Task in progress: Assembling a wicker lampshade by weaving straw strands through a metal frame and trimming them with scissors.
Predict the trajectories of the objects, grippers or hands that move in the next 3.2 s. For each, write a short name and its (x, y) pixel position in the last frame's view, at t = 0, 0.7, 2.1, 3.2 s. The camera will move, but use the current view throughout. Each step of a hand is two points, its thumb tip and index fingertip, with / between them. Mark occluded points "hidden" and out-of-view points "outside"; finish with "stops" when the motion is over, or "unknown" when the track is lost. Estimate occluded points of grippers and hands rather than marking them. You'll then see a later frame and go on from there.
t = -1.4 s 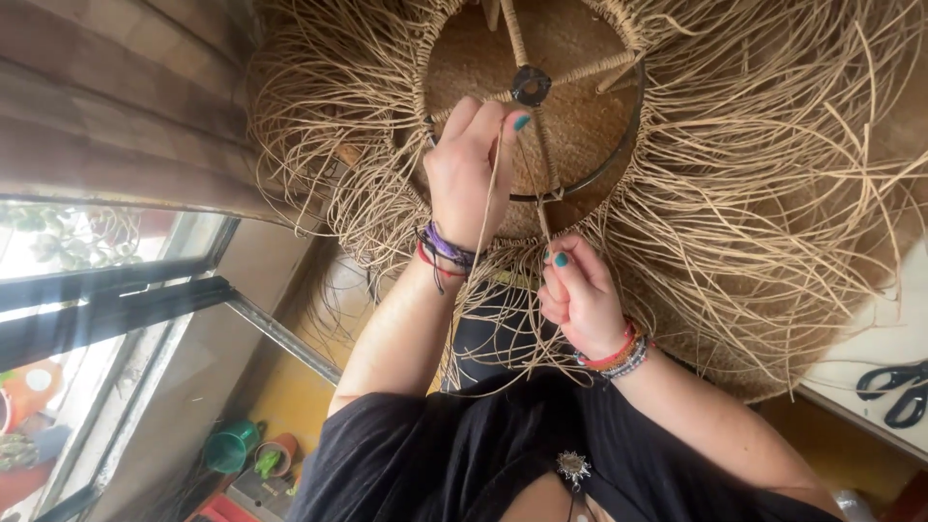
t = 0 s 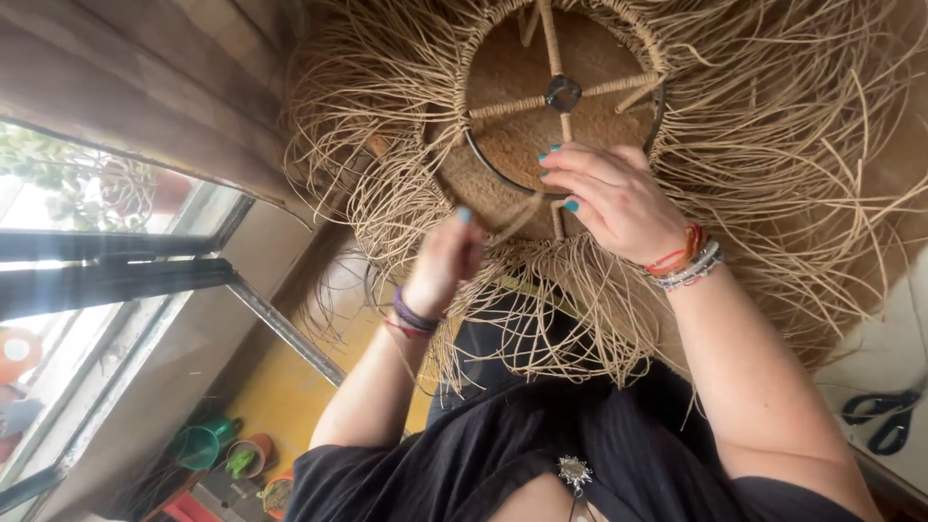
long straw strand: (486, 242) hidden (879, 411) (833, 433)
left hand: (458, 210)/(468, 241) (358, 230)/(388, 223) outside (727, 457)/(707, 454)
right hand: (567, 198)/(548, 180) (557, 216)/(549, 193) (862, 447)/(850, 434) (900, 379)/(854, 359)

